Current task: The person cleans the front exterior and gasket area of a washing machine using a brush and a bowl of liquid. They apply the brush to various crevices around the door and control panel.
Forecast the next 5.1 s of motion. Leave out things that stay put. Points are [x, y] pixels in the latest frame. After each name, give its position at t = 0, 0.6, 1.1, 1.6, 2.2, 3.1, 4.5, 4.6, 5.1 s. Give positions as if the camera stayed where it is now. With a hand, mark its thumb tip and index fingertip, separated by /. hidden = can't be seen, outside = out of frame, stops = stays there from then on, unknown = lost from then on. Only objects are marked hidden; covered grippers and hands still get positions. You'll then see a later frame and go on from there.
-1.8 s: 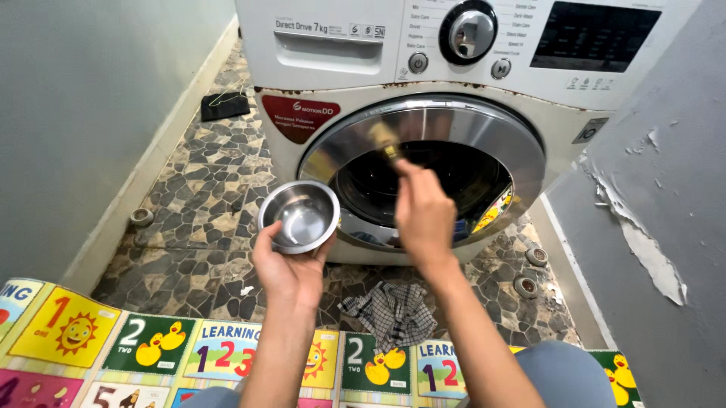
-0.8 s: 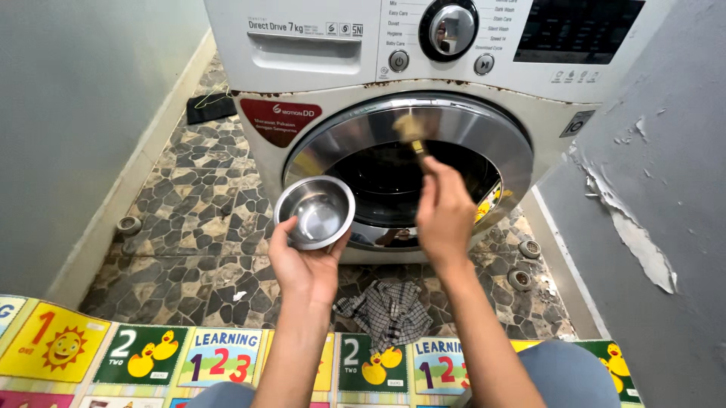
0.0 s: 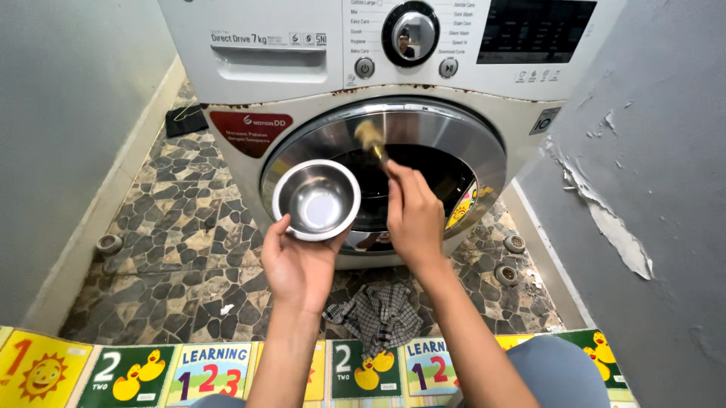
small stainless steel bowl: [316, 201] [328, 194] [322, 196] [320, 197] [324, 199] [326, 200] [333, 206] [332, 207] [325, 202]
small paintbrush with tan bristles: [380, 155] [403, 163] [422, 160] [440, 161] [485, 152] [456, 159] [410, 172] [421, 176] [410, 177]
right hand: [397, 180]/[396, 163] [417, 187]/[415, 171] [434, 182]/[433, 167] [445, 181]/[444, 168] [487, 170]/[489, 159] [456, 184]/[459, 172] [412, 199]/[415, 186] [424, 202]/[425, 189] [413, 204]/[415, 192]

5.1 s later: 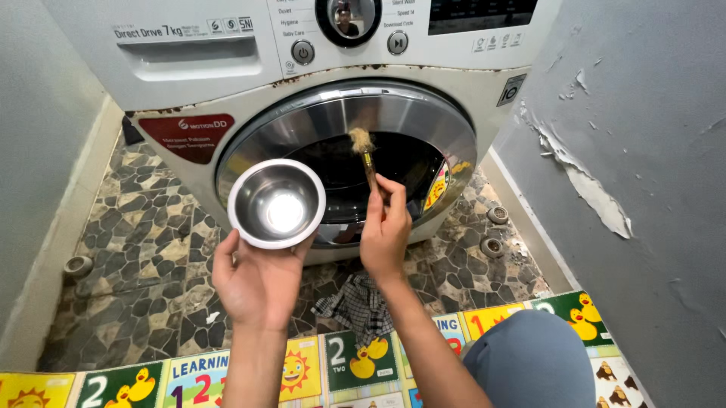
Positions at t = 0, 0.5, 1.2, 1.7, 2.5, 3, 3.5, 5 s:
small stainless steel bowl: [277, 204] [200, 200] [148, 216] [148, 215] [153, 214] [159, 213] [172, 212] [192, 215]
small paintbrush with tan bristles: [369, 164] [330, 160] [272, 188] [273, 223] [328, 240] [276, 208] [270, 203] [346, 249]
left hand: [235, 230]/[258, 194] [151, 238]/[176, 189] [95, 258]/[123, 205] [94, 258]/[119, 208] [99, 256]/[125, 209] [107, 256]/[135, 208] [120, 253]/[148, 204] [144, 252]/[168, 206]
right hand: [375, 193]/[377, 180] [341, 188]/[339, 178] [288, 206]/[286, 195] [284, 240]/[277, 228] [334, 253]/[333, 243] [286, 222]/[286, 215] [278, 224]/[280, 216] [355, 259]/[354, 254]

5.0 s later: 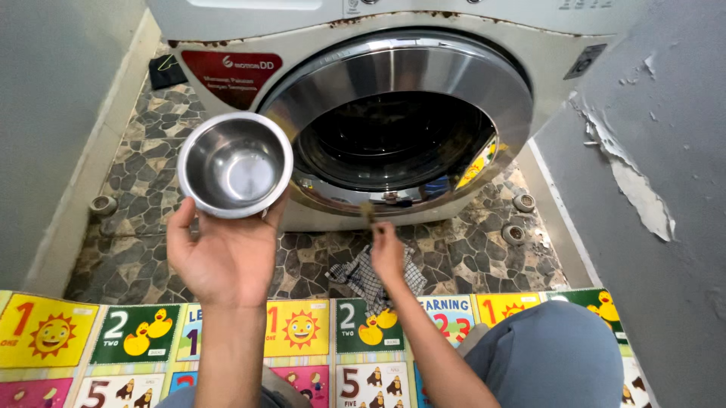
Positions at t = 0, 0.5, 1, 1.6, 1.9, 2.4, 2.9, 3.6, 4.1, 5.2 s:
small stainless steel bowl: [235, 165] [241, 165] [241, 165] [239, 164] [237, 166] [242, 164] [242, 163] [250, 161] [255, 163] [299, 155]
small paintbrush with tan bristles: [371, 221] [406, 212] [429, 186] [468, 152] [458, 176] [465, 178] [487, 165] [473, 179] [488, 168] [566, 102]
left hand: [186, 200]/[210, 153] [194, 198]/[216, 150] [194, 198]/[219, 151] [191, 198]/[215, 149] [188, 200]/[213, 150] [194, 199]/[220, 149] [194, 195]/[219, 145] [204, 192]/[227, 146] [209, 194]/[234, 146] [259, 182]/[275, 138]
right hand: [378, 232]/[379, 227] [412, 227]/[414, 220] [429, 196]/[429, 194] [471, 155]/[473, 149] [462, 182]/[464, 177] [467, 189]/[468, 183] [486, 189]/[487, 183] [475, 195]/[476, 191] [488, 184]/[488, 180] [562, 119]/[562, 115]

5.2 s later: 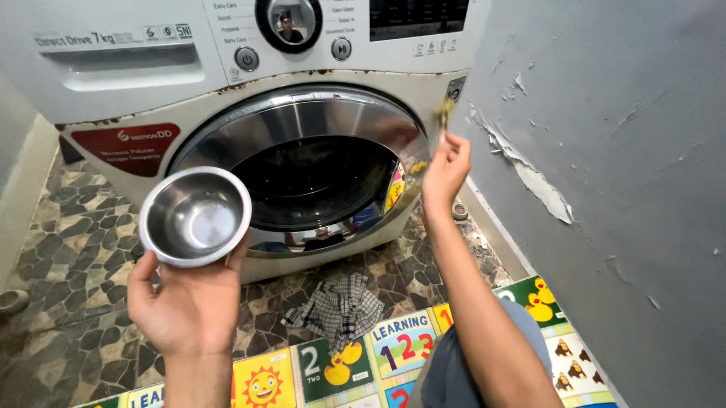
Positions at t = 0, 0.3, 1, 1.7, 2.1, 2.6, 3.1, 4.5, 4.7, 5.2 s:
small stainless steel bowl: [195, 216] [192, 217] [212, 218] [234, 217] [233, 219] [239, 222] [242, 217] [263, 214] stops
small paintbrush with tan bristles: [444, 126] [401, 90] [445, 94] [458, 109] [437, 101] [358, 103] [452, 117] [452, 98] [468, 108] [456, 132]
left hand: [150, 252]/[170, 205] [145, 252]/[167, 203] [171, 249]/[188, 206] [196, 243]/[212, 205] [194, 247]/[210, 206] [201, 250]/[217, 211] [204, 244]/[223, 206] [227, 237]/[242, 204] [227, 236]/[240, 201] [223, 238]/[236, 201]
right hand: [444, 140]/[445, 137] [414, 116]/[412, 110] [452, 116]/[449, 110] [463, 125]/[461, 121] [448, 123]/[446, 113] [373, 129]/[370, 117] [460, 135]/[459, 130] [458, 121]/[458, 115] [472, 126]/[473, 120] [461, 145]/[461, 143]

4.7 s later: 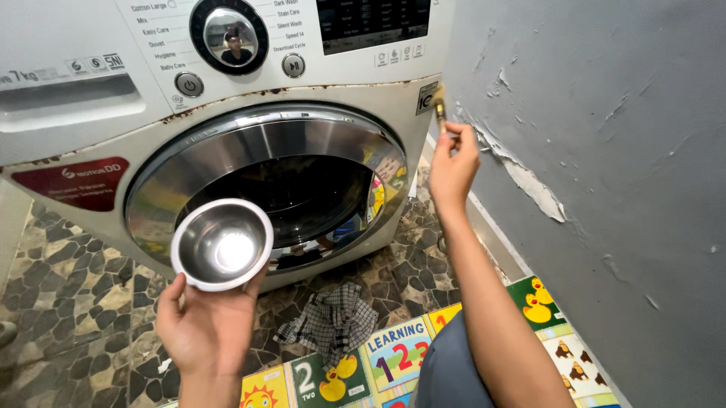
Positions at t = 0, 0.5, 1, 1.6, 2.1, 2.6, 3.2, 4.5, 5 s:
small stainless steel bowl: [222, 245] [220, 246] [216, 246] [218, 248] [218, 249] [213, 247] [228, 256] [223, 271] [126, 297]
small paintbrush with tan bristles: [440, 114] [432, 138] [428, 136] [433, 154] [429, 165] [428, 159] [431, 150] [324, 125] [166, 173]
left hand: [181, 274]/[201, 232] [177, 277]/[197, 233] [173, 279]/[193, 235] [177, 280]/[198, 237] [178, 280]/[196, 238] [170, 280]/[193, 235] [192, 280]/[211, 247] [191, 289]/[214, 259] [82, 329]/[112, 287]
right hand: [446, 133]/[447, 126] [438, 152]/[438, 149] [441, 153]/[441, 148] [439, 161]/[439, 156] [434, 174]/[426, 171] [431, 169]/[431, 164] [430, 156]/[435, 154] [333, 150]/[332, 137] [187, 203]/[184, 187]

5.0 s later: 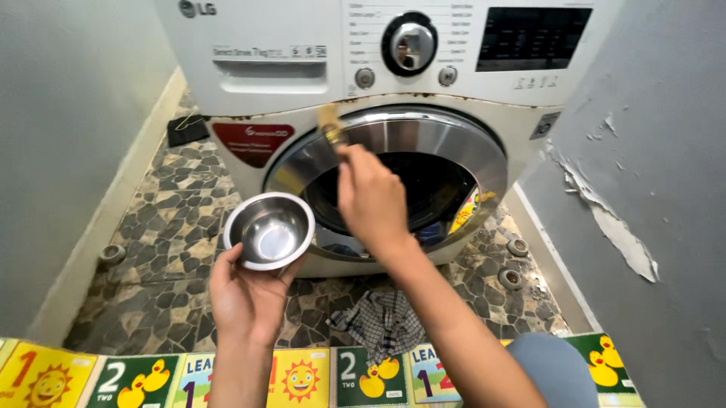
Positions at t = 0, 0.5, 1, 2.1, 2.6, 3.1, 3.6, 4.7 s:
small stainless steel bowl: [269, 231] [201, 239] [188, 244] [189, 242] [192, 241] [187, 244] [171, 245] [170, 244]
small paintbrush with tan bristles: [335, 136] [324, 127] [292, 125] [221, 127] [270, 123] [281, 131] [264, 150] [259, 190]
left hand: [238, 246]/[258, 220] [166, 263]/[185, 231] [153, 270]/[172, 237] [155, 265]/[173, 236] [157, 263]/[178, 234] [156, 266]/[171, 238] [138, 270]/[153, 239] [136, 269]/[151, 237]
right hand: [343, 165]/[343, 151] [334, 156]/[332, 143] [302, 155]/[301, 140] [243, 157]/[237, 141] [284, 149]/[279, 134] [297, 160]/[290, 145] [283, 175]/[277, 164] [278, 211]/[271, 199]

